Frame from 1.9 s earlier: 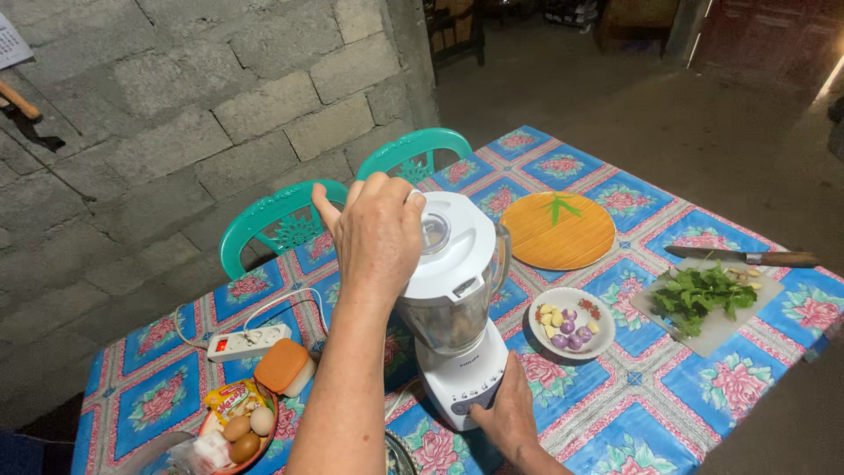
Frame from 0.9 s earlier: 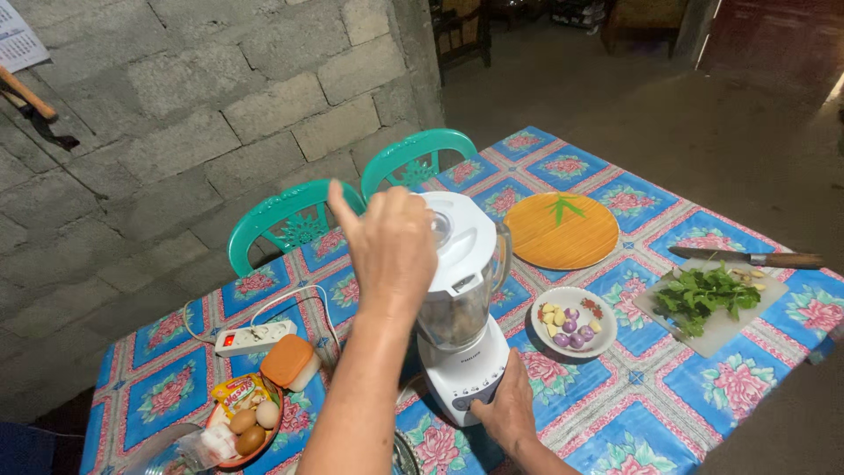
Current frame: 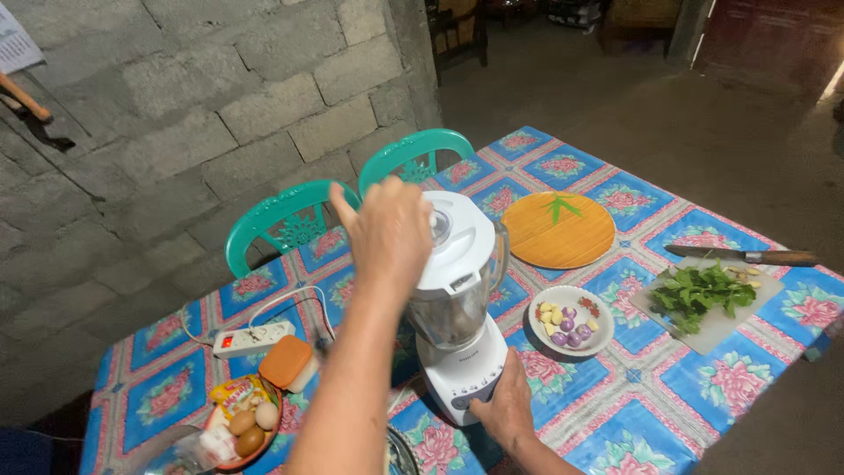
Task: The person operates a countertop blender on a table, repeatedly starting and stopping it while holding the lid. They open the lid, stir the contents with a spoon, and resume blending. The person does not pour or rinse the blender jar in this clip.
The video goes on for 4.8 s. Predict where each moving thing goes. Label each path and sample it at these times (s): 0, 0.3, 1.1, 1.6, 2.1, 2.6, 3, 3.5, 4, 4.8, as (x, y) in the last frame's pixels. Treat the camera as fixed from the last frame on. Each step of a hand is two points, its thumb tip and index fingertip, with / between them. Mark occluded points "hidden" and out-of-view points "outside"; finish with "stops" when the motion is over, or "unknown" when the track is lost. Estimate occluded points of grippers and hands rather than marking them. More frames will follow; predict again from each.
left hand: (420, 199)/(414, 207) (428, 202)/(417, 212) (392, 163)/(389, 174) (418, 204)/(414, 212) (418, 177)/(411, 188) (428, 212)/(422, 219) (417, 187)/(410, 198) (432, 221)/(423, 223) stops

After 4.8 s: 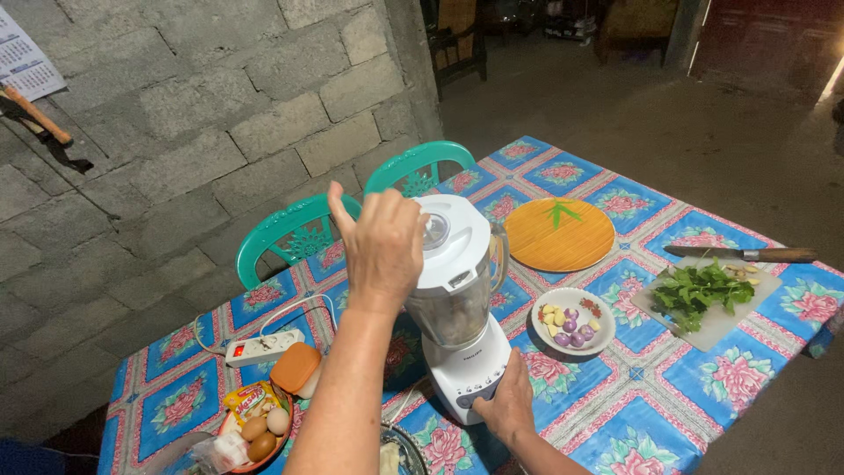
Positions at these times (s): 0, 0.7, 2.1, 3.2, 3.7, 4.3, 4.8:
left hand: (426, 216)/(416, 217) (419, 207)/(411, 214) (413, 194)/(408, 204) (407, 189)/(400, 199) (404, 175)/(398, 186) (416, 187)/(406, 194) (412, 201)/(408, 211)

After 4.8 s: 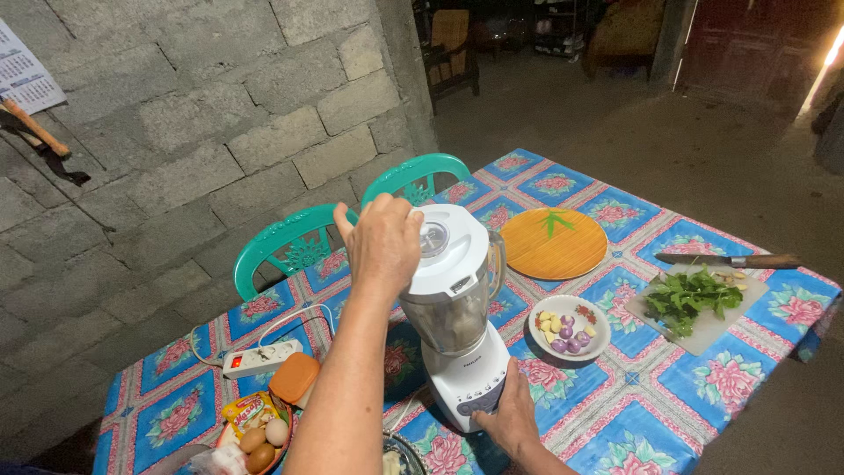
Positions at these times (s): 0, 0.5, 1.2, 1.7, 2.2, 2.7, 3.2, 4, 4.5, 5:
left hand: (416, 210)/(412, 220) (429, 210)/(421, 216) (426, 218)/(418, 226) (399, 192)/(395, 203) (418, 207)/(414, 212) (421, 209)/(414, 215) (405, 178)/(407, 186) (400, 165)/(400, 180) (419, 211)/(415, 220) (418, 214)/(413, 222)
right hand: (475, 416)/(517, 355) (476, 415)/(517, 354) (479, 416)/(518, 353) (482, 411)/(517, 355) (499, 367)/(528, 329) (515, 261)/(542, 219) (517, 291)/(536, 257) (518, 290)/(539, 256) stops

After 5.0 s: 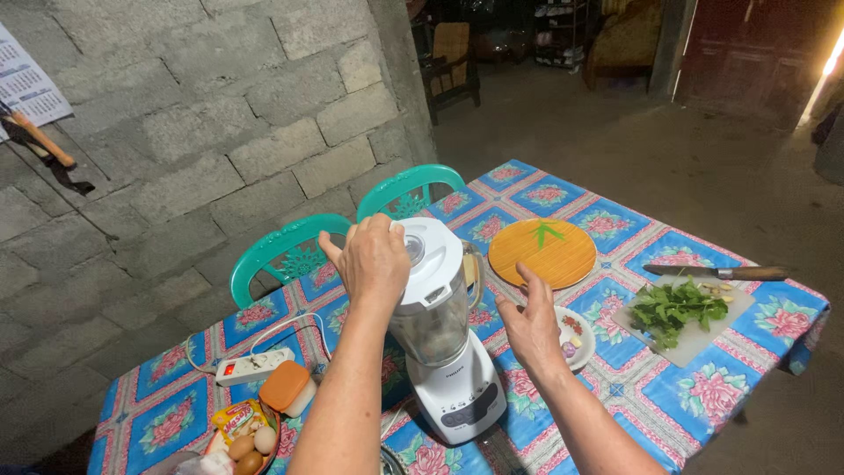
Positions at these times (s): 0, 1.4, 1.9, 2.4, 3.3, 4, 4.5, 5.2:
left hand: (396, 228)/(392, 235) (383, 200)/(381, 212) (392, 210)/(390, 220) (383, 209)/(382, 220) (396, 220)/(391, 227) stops
right hand: (501, 298)/(521, 265) (502, 300)/(523, 266) (499, 303)/(520, 271) (497, 310)/(518, 278) (460, 431)/(498, 361) (456, 428)/(499, 364) (451, 428)/(498, 366) (450, 423)/(499, 365)

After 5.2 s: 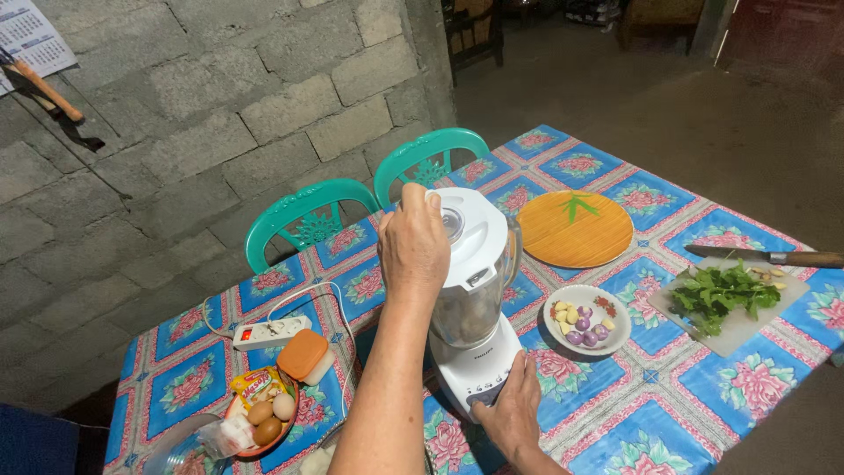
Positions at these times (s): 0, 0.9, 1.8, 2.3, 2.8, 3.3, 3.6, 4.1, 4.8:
white plastic stirring spatula: (442, 216) (443, 216) (441, 217) (444, 186) (505, 90) (485, 187) (527, 120) (522, 124) (538, 129)
white blender lid: (456, 235) (456, 235) (456, 235) (456, 235) (456, 235) (442, 227) (441, 226) (449, 216) (357, 234)
left hand: (434, 196)/(425, 202) (436, 195)/(427, 203) (435, 197)/(425, 201) (446, 164)/(437, 163) (404, 204)/(375, 202) (403, 207)/(389, 205) (410, 193)/(396, 192) (412, 183)/(392, 169) (308, 236)/(297, 231)
right hand: (471, 406)/(525, 350) (472, 402)/(526, 349) (479, 402)/(525, 346) (451, 225)/(455, 185) (528, 60)/(521, 60) (496, 197)/(484, 170) (542, 126)/(529, 105) (526, 121)/(522, 119) (539, 113)/(554, 102)

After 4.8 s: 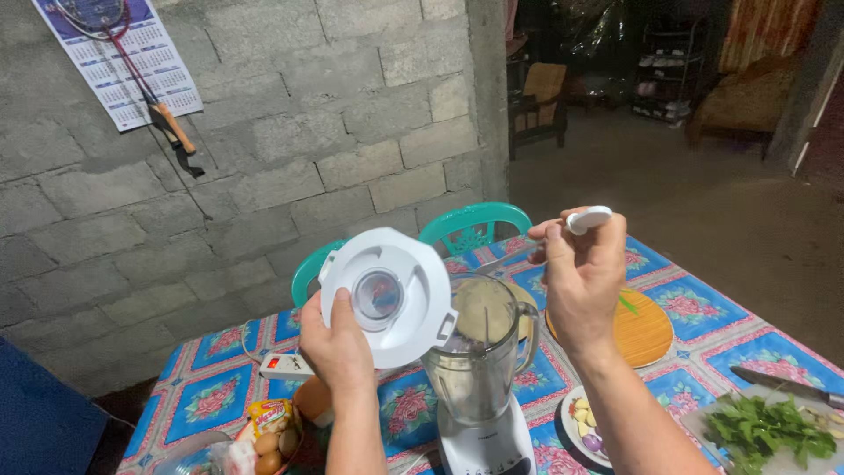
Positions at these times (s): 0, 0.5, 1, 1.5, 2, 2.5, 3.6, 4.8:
white plastic stirring spatula: (554, 237) (463, 315) (443, 299) (463, 311) (446, 313) (458, 327) (456, 323) (486, 321)
white blender lid: (384, 297) (367, 304) (359, 305) (367, 303) (366, 301) (367, 299) (375, 286) (374, 290)
left hand: (342, 292)/(334, 285) (324, 303)/(319, 299) (321, 304)/(316, 299) (325, 300)/(319, 295) (324, 299)/(319, 294) (325, 297)/(321, 291) (334, 285)/(333, 279) (333, 286)/(331, 282)
right hand: (555, 224)/(570, 216) (454, 293)/(464, 290) (438, 303)/(439, 298) (457, 284)/(461, 283) (444, 315)/(434, 305) (442, 298)/(452, 296) (453, 319)/(438, 284) (466, 287)/(479, 274)

